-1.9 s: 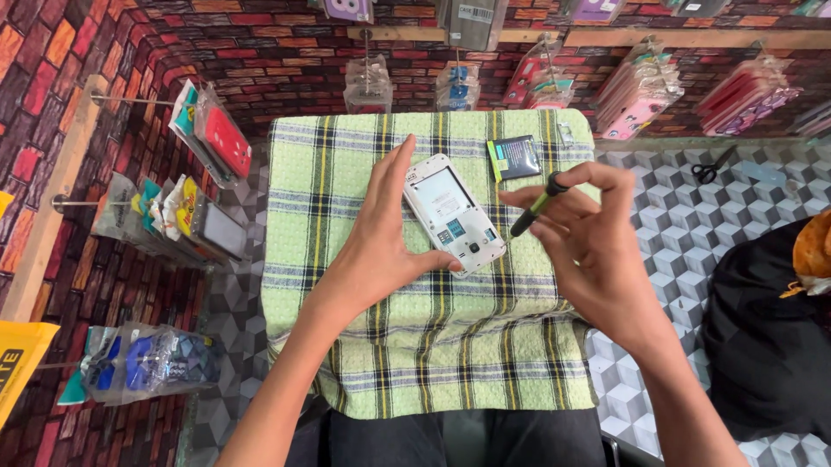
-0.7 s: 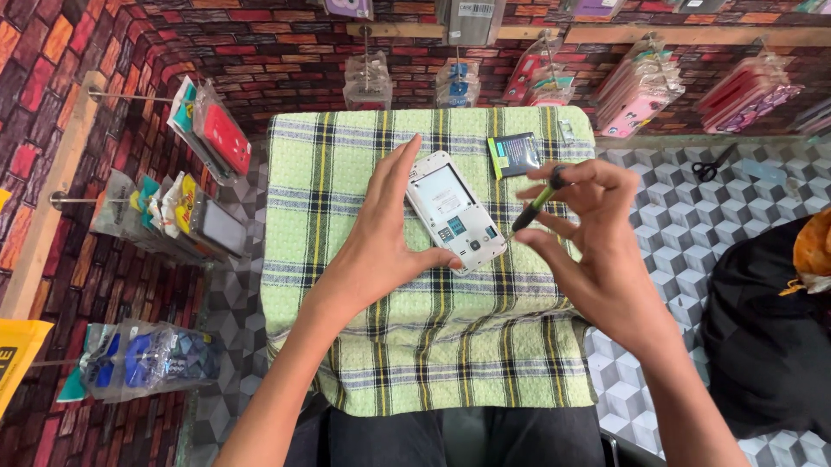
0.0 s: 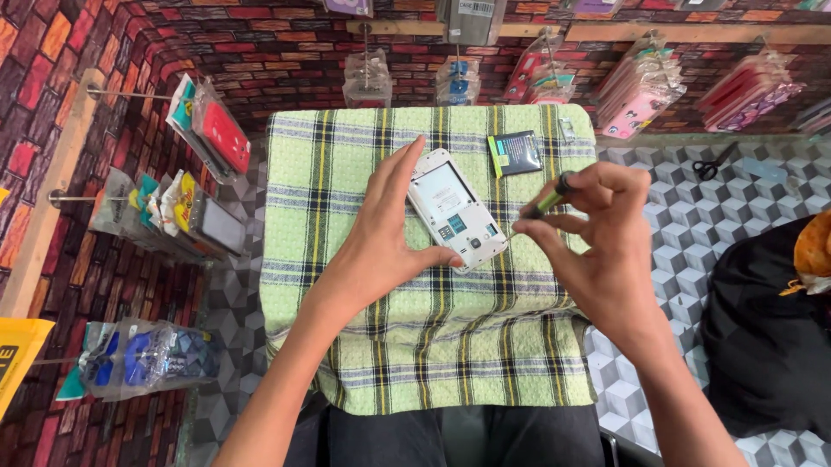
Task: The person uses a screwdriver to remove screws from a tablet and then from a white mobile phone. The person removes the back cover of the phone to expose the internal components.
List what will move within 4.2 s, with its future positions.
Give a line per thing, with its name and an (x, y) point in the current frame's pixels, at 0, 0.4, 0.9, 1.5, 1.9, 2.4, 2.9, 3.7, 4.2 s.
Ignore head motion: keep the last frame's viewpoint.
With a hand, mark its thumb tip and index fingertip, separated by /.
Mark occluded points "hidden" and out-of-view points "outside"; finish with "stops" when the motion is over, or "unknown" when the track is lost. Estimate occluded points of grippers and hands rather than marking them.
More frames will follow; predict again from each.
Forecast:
mobile phone body: (456, 210) (457, 208) (493, 243) (452, 196) (447, 196) (455, 202) (447, 193) (392, 196) (441, 219)
white phone back frame: (456, 210) (457, 208) (496, 247) (452, 196) (447, 196) (455, 202) (447, 193) (392, 196) (441, 219)
green and black screwdriver: (544, 205) (583, 191) (605, 186) (583, 202) (551, 208) (541, 223) (597, 209) (606, 195) (634, 182)
left hand: (461, 267)/(421, 137) (465, 268)/(416, 141) (467, 241)/(496, 227) (463, 220)/(454, 190) (460, 220)/(452, 190) (467, 230)/(460, 200) (463, 219)/(449, 187) (403, 180)/(394, 144) (459, 268)/(432, 162)
right hand: (528, 226)/(579, 183) (578, 193)/(614, 158) (598, 188)/(640, 157) (565, 205)/(582, 159) (531, 207)/(536, 192) (516, 226)/(532, 208) (572, 218)/(583, 195) (585, 197)/(588, 195) (609, 192)/(600, 187)

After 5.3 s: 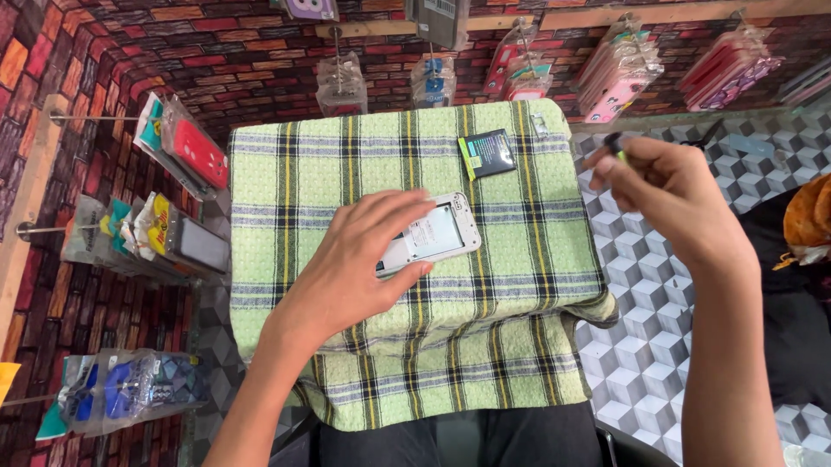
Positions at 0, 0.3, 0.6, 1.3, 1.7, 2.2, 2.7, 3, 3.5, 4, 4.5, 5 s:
mobile phone body: (422, 235) (425, 230) (425, 231) (438, 227) (441, 225) (439, 227) (447, 215) (429, 221) (429, 227) (426, 217) (427, 224) (424, 237)
white phone back frame: (422, 235) (425, 230) (425, 231) (437, 227) (438, 226) (437, 228) (445, 215) (424, 221) (422, 228) (420, 217) (388, 165) (343, 170)
green and black screwdriver: (623, 158) (627, 174) (590, 173) (515, 211) (515, 209) (509, 206) (529, 196) (486, 242) (471, 252) (467, 253) (535, 222) (473, 260)
left hand: (428, 268)/(426, 202) (433, 271)/(421, 186) (413, 273)/(403, 172) (420, 270)/(417, 174) (420, 268)/(414, 181) (420, 270)/(413, 188) (431, 260)/(421, 198) (428, 256)/(415, 202) (425, 266)/(414, 208) (420, 264)/(401, 181) (362, 193)/(370, 164) (313, 174)/(313, 153)
right hand: (605, 162)/(590, 165) (631, 142)/(606, 161) (608, 150)/(574, 164) (475, 243)/(502, 203) (459, 239)/(502, 192) (453, 236)/(497, 190) (483, 203)/(499, 164) (467, 255)/(463, 218) (474, 260)/(442, 231) (473, 251)/(436, 221) (524, 221)/(497, 190) (491, 269)/(453, 251)

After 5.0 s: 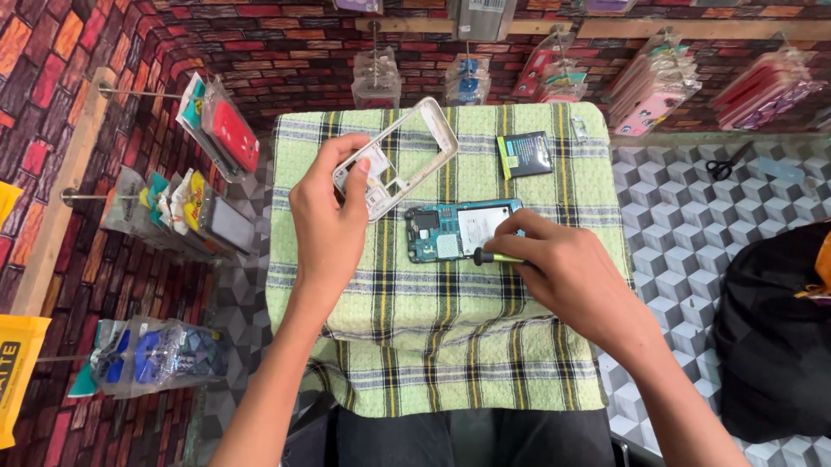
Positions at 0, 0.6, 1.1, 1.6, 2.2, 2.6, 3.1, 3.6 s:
mobile phone body: (464, 231) (462, 237) (444, 219) (444, 219) (447, 222) stops
white phone back frame: (396, 158) (399, 189) (366, 151) stops
green and black screwdriver: (509, 258) (506, 263) (496, 251) (497, 249) (630, 216) (609, 208) (582, 212) (580, 200)
left hand: (362, 161)/(364, 140) (386, 222)/(368, 148) (414, 236)/(411, 181) (432, 256)/(424, 219) (391, 206)/(401, 181) (435, 226)/(442, 208) (453, 232)/(447, 192) (452, 230)/(446, 195)
right hand: (526, 269)/(491, 248) (529, 264)/(495, 253) (497, 251)/(476, 232) (496, 252)/(477, 234) (652, 195)/(583, 190) (579, 192)/(563, 195) (553, 201)/(548, 204) (562, 181)/(546, 196)

